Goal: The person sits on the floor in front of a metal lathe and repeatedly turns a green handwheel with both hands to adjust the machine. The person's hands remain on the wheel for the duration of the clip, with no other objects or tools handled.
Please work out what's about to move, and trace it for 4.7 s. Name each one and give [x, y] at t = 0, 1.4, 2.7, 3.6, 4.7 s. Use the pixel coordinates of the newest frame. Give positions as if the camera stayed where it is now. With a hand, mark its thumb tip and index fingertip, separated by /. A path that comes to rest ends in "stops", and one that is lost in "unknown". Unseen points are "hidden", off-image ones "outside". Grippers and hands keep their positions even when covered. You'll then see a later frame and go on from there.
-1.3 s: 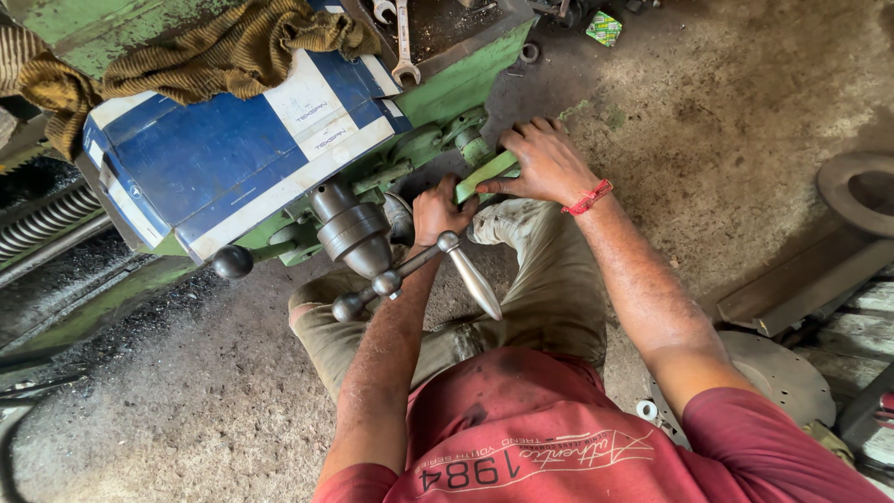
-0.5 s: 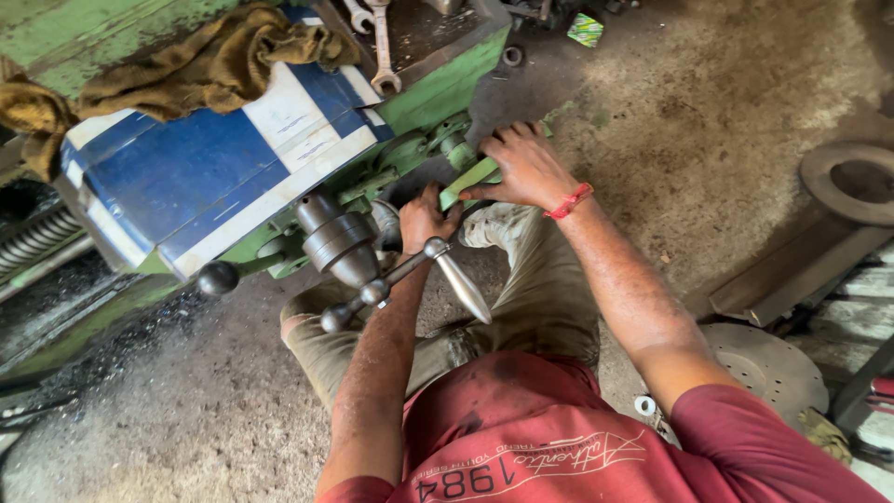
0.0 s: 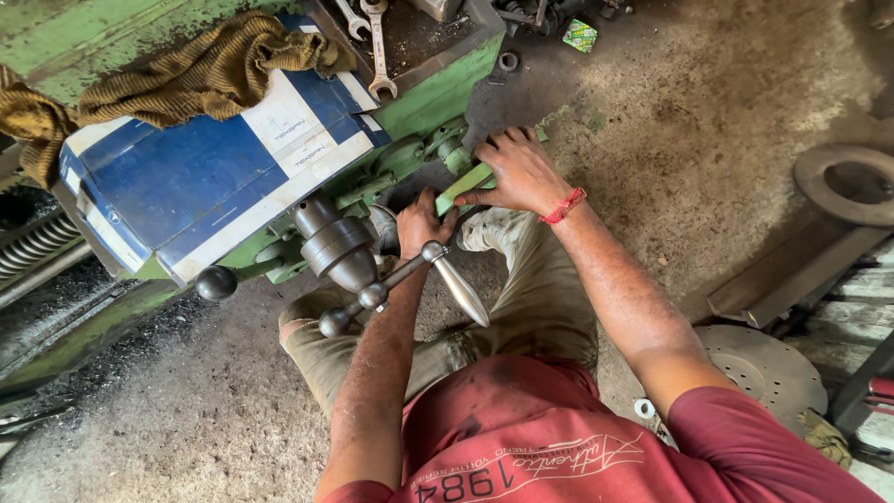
right hand: [461, 208]/[480, 157] [456, 212]/[476, 159] [451, 215]/[471, 164] [448, 219]/[470, 169] [444, 219]/[465, 172]

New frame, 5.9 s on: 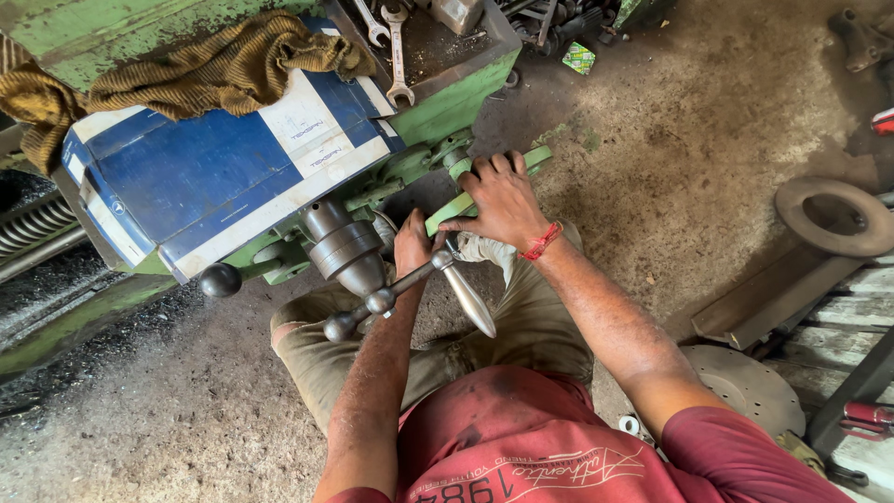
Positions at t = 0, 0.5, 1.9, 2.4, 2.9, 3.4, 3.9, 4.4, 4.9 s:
green lathe handwheel: [487, 187] [487, 188] [491, 182] [488, 184] [486, 181] [491, 180] stops
left hand: [444, 228]/[421, 211] [444, 230]/[421, 211] [445, 230]/[428, 204] [446, 224]/[429, 210] [445, 224]/[427, 209] [468, 224]/[440, 197] [472, 208]/[465, 183] [465, 203]/[454, 187] [464, 205]/[460, 185]
right hand: [445, 232]/[467, 185] [442, 232]/[465, 184] [438, 233]/[458, 190] [460, 226]/[473, 181] [472, 211]/[492, 166] [467, 217]/[489, 163] stops

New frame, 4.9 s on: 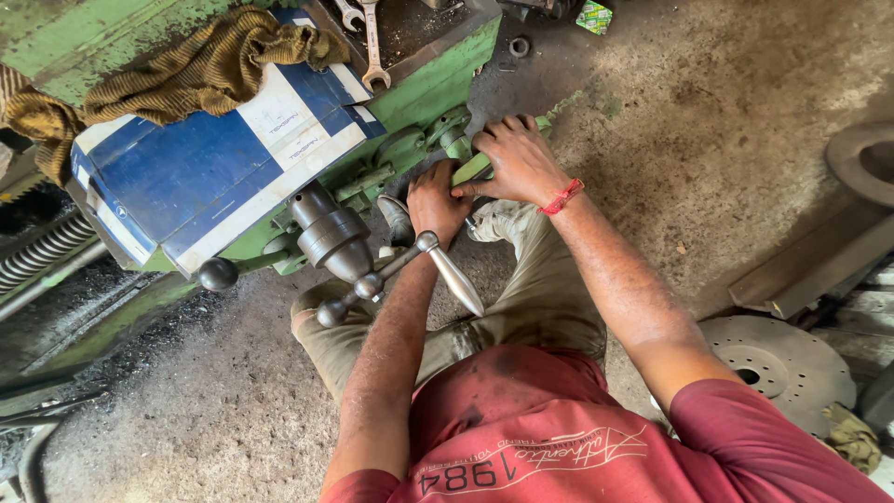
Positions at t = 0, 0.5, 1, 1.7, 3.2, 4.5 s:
left hand: [463, 185]/[457, 165] [465, 185]/[455, 166] [462, 189]/[454, 168] [463, 191]/[453, 168] [459, 193]/[446, 174] [454, 201]/[439, 181]
right hand: [461, 197]/[481, 146] [459, 199]/[480, 149] [457, 201]/[476, 149] [455, 202]/[474, 153] [449, 206]/[470, 159] [445, 209]/[464, 162]

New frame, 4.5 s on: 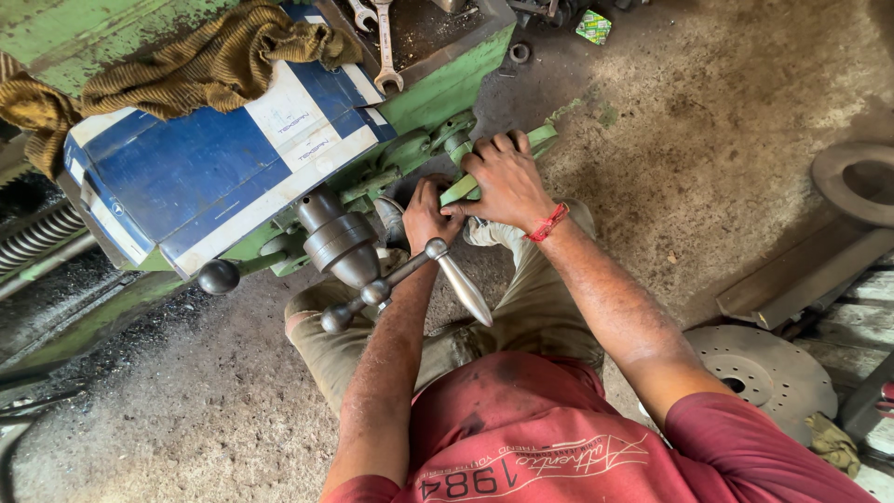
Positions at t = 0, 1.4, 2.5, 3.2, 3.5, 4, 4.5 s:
left hand: [456, 206]/[442, 185] [459, 204]/[440, 189] [486, 192]/[467, 177] stops
right hand: [449, 215]/[470, 168] [484, 188]/[501, 143] [472, 195]/[495, 142] [467, 200]/[493, 141] [468, 200]/[492, 143] [465, 200]/[488, 144] [473, 196]/[495, 150]

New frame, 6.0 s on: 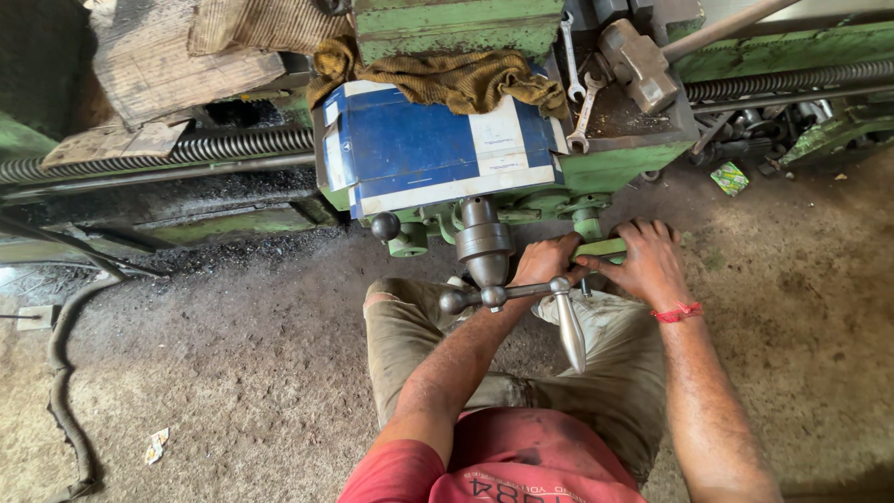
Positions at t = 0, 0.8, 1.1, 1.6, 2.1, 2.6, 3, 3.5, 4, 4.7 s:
left hand: [585, 266]/[578, 247] [578, 271]/[572, 242] [578, 271]/[571, 237] [575, 272]/[569, 235] [574, 272]/[568, 239] [573, 271]/[565, 239] [571, 271]/[563, 240] [568, 270]/[562, 242] [566, 271]/[556, 250] [553, 272]/[538, 255]
right hand: [582, 266]/[617, 239] [573, 269]/[611, 240] [573, 269]/[611, 241] [570, 270]/[609, 241] [568, 269]/[606, 241] [567, 269]/[606, 241] [564, 270]/[605, 241] [562, 270]/[603, 240] [558, 269]/[598, 239] [551, 271]/[588, 238]

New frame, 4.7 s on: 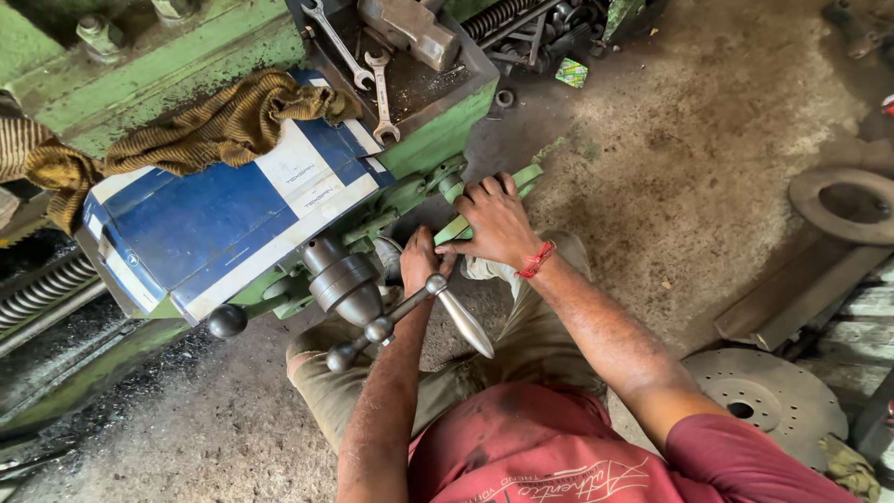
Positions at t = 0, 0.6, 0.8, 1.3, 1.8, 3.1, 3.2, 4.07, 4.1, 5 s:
left hand: [452, 246]/[431, 237] [450, 251]/[426, 226] [448, 253]/[423, 225] [445, 252]/[427, 232] [447, 253]/[428, 235] [444, 258]/[428, 239] stops
right hand: [444, 252]/[461, 205] [441, 255]/[459, 210] [440, 255]/[457, 210] [439, 256]/[456, 213] [438, 257]/[455, 214] [434, 261]/[454, 219] [434, 261]/[454, 219] [433, 262]/[450, 221] stops

